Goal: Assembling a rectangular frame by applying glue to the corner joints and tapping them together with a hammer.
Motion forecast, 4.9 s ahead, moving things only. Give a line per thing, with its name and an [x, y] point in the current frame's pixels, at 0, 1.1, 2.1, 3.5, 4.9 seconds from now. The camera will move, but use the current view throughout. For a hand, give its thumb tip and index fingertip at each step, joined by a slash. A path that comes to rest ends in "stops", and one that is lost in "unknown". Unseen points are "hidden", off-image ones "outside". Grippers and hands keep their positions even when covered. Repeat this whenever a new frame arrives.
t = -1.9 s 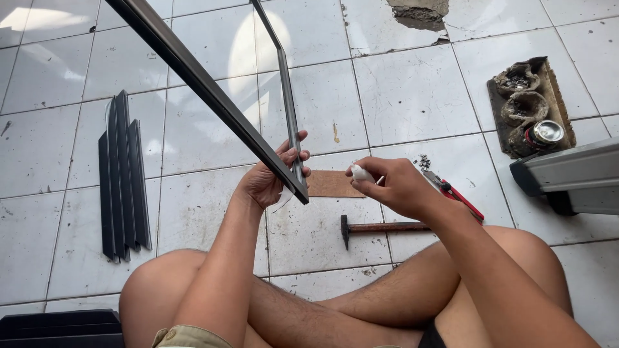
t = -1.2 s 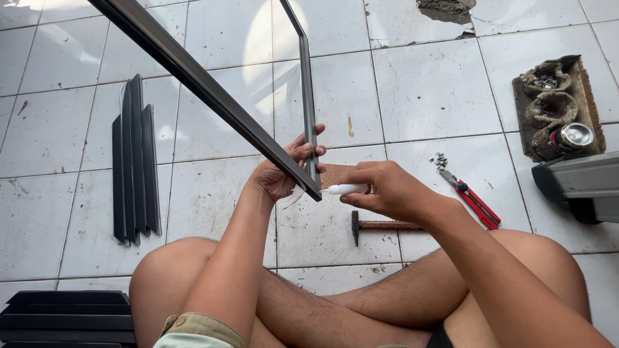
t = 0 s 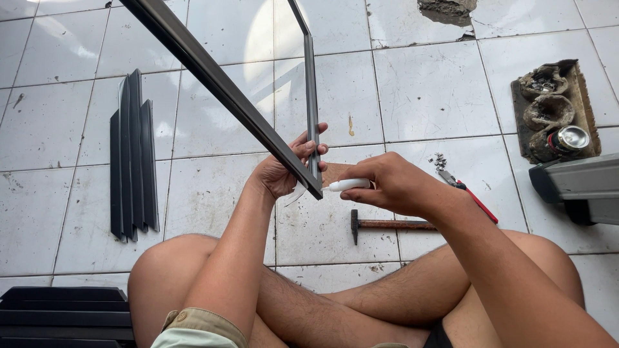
dark gray rectangular frame: [253, 77] [252, 74] [358, 36] [310, 84] [307, 87]
small white glue bottle: [349, 185] [357, 178] hidden [406, 165] [406, 165]
left hand: [311, 144]/[322, 124] [312, 142]/[321, 122] [328, 134]/[306, 116] [305, 141]/[292, 137] [306, 144]/[288, 140]
right hand: [347, 197]/[333, 185] [350, 186]/[343, 175] [380, 105]/[364, 88] [393, 127]/[373, 128] [389, 128]/[370, 130]

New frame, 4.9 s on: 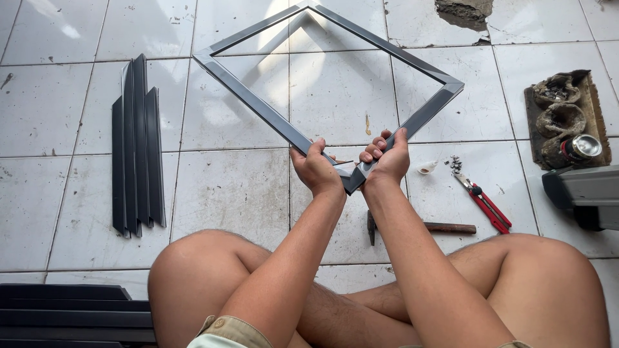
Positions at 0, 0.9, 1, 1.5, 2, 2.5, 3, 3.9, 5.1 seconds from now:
dark gray rectangular frame: [327, 85] [332, 82] [331, 83] [334, 79] [346, 59] [344, 44] [386, 36] [360, 59] [355, 68]
left hand: [322, 143]/[301, 138] [322, 144]/[307, 140] [323, 144]/[306, 139] [324, 142]/[309, 138] [307, 130]/[315, 134] [296, 129]/[312, 133] [314, 118]/[317, 118] [348, 130]/[328, 121] [342, 179]/[344, 168]
right hand: [409, 131]/[389, 131] [411, 128]/[391, 131] [410, 128]/[390, 130] [411, 122]/[393, 125] [426, 113]/[402, 111] [429, 113]/[401, 110] [447, 94]/[411, 92] [343, 139]/[340, 121] [386, 155]/[379, 165]

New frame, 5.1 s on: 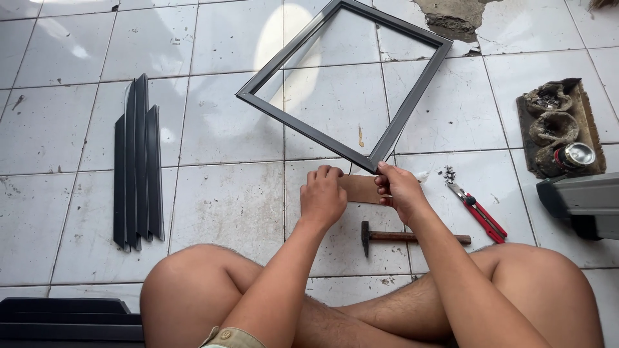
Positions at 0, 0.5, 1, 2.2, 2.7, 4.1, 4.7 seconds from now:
small brown rectangular board: [360, 189] [363, 202] [373, 217] [351, 196] [354, 199] [367, 185] [367, 185]
left hand: [338, 188]/[340, 177] [354, 217]/[342, 201] [364, 203]/[361, 179] [334, 166]/[318, 167] [340, 175]/[343, 179] [350, 210]/[353, 180] [349, 212]/[351, 177]
right hand: [380, 163]/[374, 173] [380, 163]/[372, 166] [383, 168]/[377, 174] [366, 178]/[359, 182] [369, 168]/[366, 174] [458, 171]/[457, 170] [452, 167]/[452, 165]

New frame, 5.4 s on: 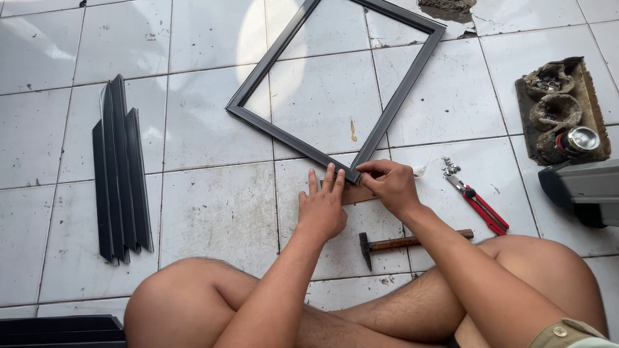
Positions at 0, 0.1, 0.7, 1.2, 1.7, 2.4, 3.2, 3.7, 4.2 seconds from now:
left hand: [337, 211]/[339, 173] [338, 211]/[339, 174] [344, 219]/[348, 184] [340, 221]/[345, 190] [352, 174]/[354, 169] [362, 171]/[361, 161] [364, 165]/[365, 157] [349, 218]/[353, 214] [353, 215]/[351, 182]
right hand: [365, 178]/[359, 171] [364, 178]/[356, 171] [356, 174]/[353, 155] [353, 175]/[351, 170] [359, 168]/[354, 172] [366, 162]/[359, 168] [368, 163]/[364, 165] [363, 163]/[361, 159] [359, 171]/[348, 165]

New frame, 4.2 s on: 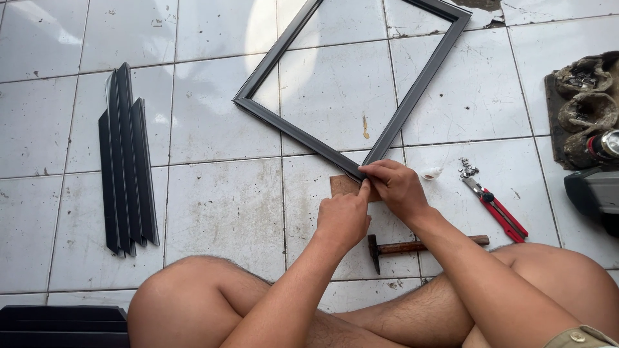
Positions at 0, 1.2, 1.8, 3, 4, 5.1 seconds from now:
small wooden-handled hammer: [418, 246] [423, 252] [400, 201] [392, 202] [382, 206] [411, 247]
left hand: [364, 219]/[362, 184] [365, 228]/[364, 194] [359, 218]/[363, 189] [354, 215]/[364, 186] [353, 217]/[362, 188] [344, 174]/[345, 175]
right hand: [371, 173]/[360, 167] [405, 266]/[405, 245] [397, 200]/[391, 176] [389, 195]/[383, 168] [382, 199]/[373, 176] [395, 243]/[392, 231]

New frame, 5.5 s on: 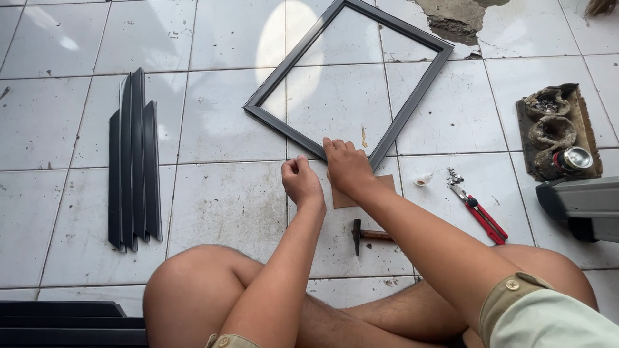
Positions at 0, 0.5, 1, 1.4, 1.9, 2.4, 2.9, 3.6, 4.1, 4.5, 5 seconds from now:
dark gray rectangular frame: [350, 82] [338, 36] [366, 94] [349, 95] [340, 95] [339, 99] [335, 97] [325, 96] [324, 97] [340, 104] [376, 69]
left hand: [302, 157]/[305, 164] [312, 156]/[312, 160] [337, 144]/[354, 151] [379, 177]/[366, 170] [355, 163]/[350, 175] [342, 160]/[345, 169] [340, 157]/[343, 168] [340, 159]/[343, 169] [335, 159]/[339, 172] [321, 149]/[321, 159] [330, 140]/[335, 142]
right hand: [332, 168]/[329, 144] [355, 126]/[353, 114] [443, 124]/[425, 117] [416, 139]/[403, 139] [395, 172]/[394, 187] [399, 160]/[393, 159] [394, 165]/[387, 161] [356, 187]/[356, 193] [403, 166]/[370, 171] [406, 154]/[396, 157] [432, 125]/[420, 126]

